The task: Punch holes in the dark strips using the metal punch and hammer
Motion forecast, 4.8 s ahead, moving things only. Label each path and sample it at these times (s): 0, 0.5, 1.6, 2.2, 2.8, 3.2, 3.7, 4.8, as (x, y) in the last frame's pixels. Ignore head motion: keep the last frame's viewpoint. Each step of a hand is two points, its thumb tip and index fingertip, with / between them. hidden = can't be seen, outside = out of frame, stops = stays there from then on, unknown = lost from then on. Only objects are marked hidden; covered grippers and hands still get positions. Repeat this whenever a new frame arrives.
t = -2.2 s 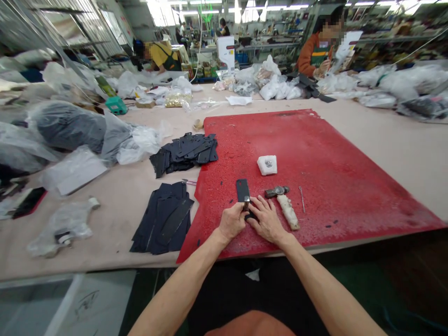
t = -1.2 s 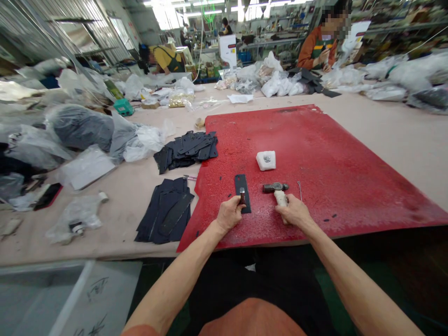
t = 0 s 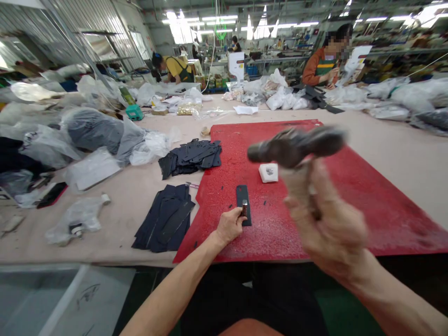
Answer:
metal punch: (244, 208) (245, 210) (218, 201) (217, 206) (216, 205) (216, 204) (215, 203) (220, 209)
hammer with wrapped handle: (300, 177) (260, 198) (285, 211) stops
dark strip: (243, 203) (243, 203) (243, 204) (241, 201) (244, 192) (249, 187) (257, 194) (189, 165)
left hand: (242, 218)/(244, 219) (243, 219)/(244, 219) (227, 207)/(229, 207) (224, 211)/(228, 210) (223, 211)/(226, 210) (223, 209)/(226, 210) (224, 209)/(224, 210) (226, 216)/(227, 216)
right hand: (289, 205)/(291, 167) (278, 220)/(263, 196) (251, 216)/(249, 205) (240, 213)/(249, 203) (253, 196)/(253, 200) (256, 210)/(254, 196) (258, 220)/(262, 204) (193, 171)/(189, 169)

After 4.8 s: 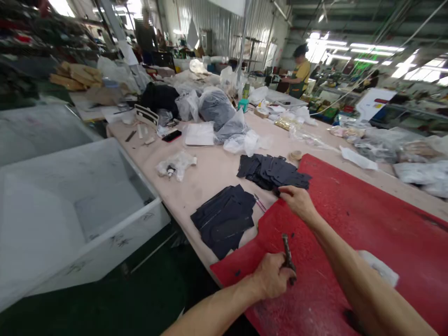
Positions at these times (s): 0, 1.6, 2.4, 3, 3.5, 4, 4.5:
metal punch: (288, 258) (288, 249) (317, 263) (325, 272) (326, 275) (327, 276) (330, 278)
dark strip: (231, 228) (329, 290) (307, 312) stops
left hand: (292, 273)/(294, 275) (292, 265)/(296, 268) (320, 277)/(326, 280) (329, 285)/(337, 289) (331, 287)/(337, 291) (330, 286)/(337, 291) (327, 289)/(332, 291)
right hand: (284, 193)/(279, 188) (344, 286)/(350, 269) (317, 317)/(320, 301) (322, 331)/(320, 303) (322, 330)/(324, 305) (322, 329)/(324, 304) outside

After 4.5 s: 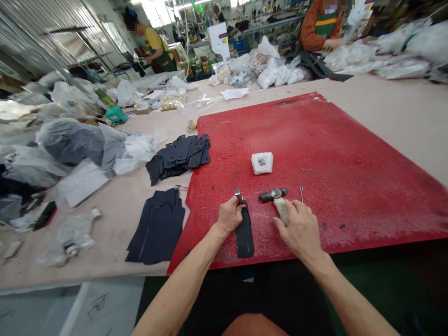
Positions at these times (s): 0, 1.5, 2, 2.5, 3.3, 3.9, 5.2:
metal punch: (239, 198) (243, 196) (242, 196) (242, 192) (223, 206) (227, 210) (235, 211)
hammer with wrapped handle: (281, 206) (384, 62) (276, 191) (280, 196) stops
dark strip: (244, 231) (244, 231) (244, 231) (243, 226) (237, 202) (237, 201) (239, 200)
left hand: (241, 205)/(244, 204) (241, 206)/(243, 205) (241, 205)/(243, 205) (242, 200)/(244, 201) (230, 215)/(235, 213) (235, 215)/(240, 212) (239, 216)/(243, 213)
right hand: (276, 219)/(281, 205) (313, 197)/(337, 122) (281, 206)/(280, 186) (250, 242)/(243, 221) (250, 215)/(239, 199) (249, 220)/(242, 202) (252, 217)/(245, 202)

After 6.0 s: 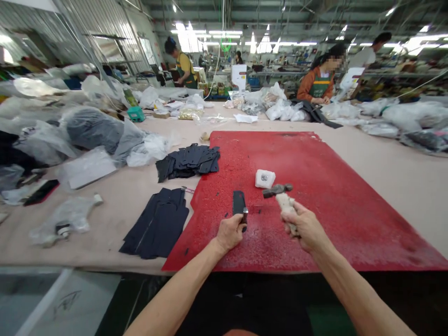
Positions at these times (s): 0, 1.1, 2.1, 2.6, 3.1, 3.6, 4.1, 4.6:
metal punch: (245, 217) (241, 220) hidden hidden (232, 205) (216, 214) (214, 218) (218, 220)
hammer with wrapped handle: (284, 203) (260, 216) (273, 208) (277, 213) (280, 218) stops
dark strip: (239, 208) (239, 208) (239, 208) (239, 204) (239, 200) (239, 212) (235, 208) (201, 151)
right hand: (283, 212)/(284, 200) (275, 227)/(264, 205) (257, 198)/(246, 197) unknown

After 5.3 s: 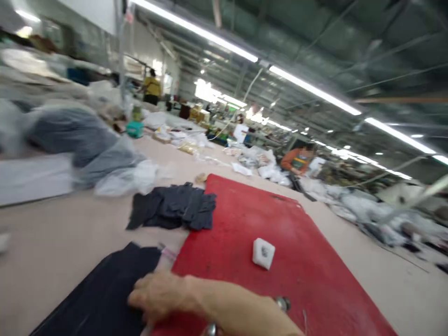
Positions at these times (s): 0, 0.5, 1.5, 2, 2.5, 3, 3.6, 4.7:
metal punch: (211, 330) (211, 323) (212, 309) (227, 303) (230, 304) (236, 307) (240, 303) (246, 301)
hammer with wrapped handle: (283, 308) (283, 308) (283, 308) (283, 308) (283, 308) (283, 308) (288, 323) (325, 287)
dark strip: (133, 289) (225, 251) outside outside outside outside outside outside
right hand: (146, 329)/(145, 311) (235, 273)/(230, 271) outside outside outside outside outside/(297, 329) outside/(353, 303)

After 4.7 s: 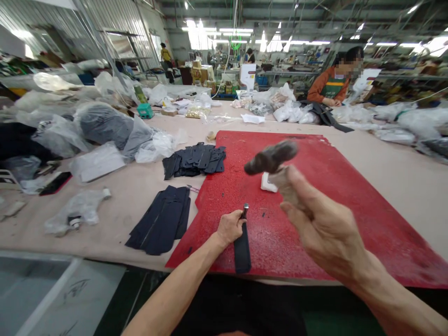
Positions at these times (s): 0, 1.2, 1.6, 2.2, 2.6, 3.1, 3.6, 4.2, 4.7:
metal punch: (245, 211) hidden hidden (228, 208) (221, 223) (219, 215) (226, 212) (228, 216) (229, 217)
hammer with wrapped handle: (287, 185) (273, 209) (277, 213) (282, 217) stops
dark strip: (242, 248) hidden hidden (241, 235) (240, 239) (240, 231) (239, 212) stops
right hand: (286, 214)/(282, 180) (268, 219)/(269, 204) unknown

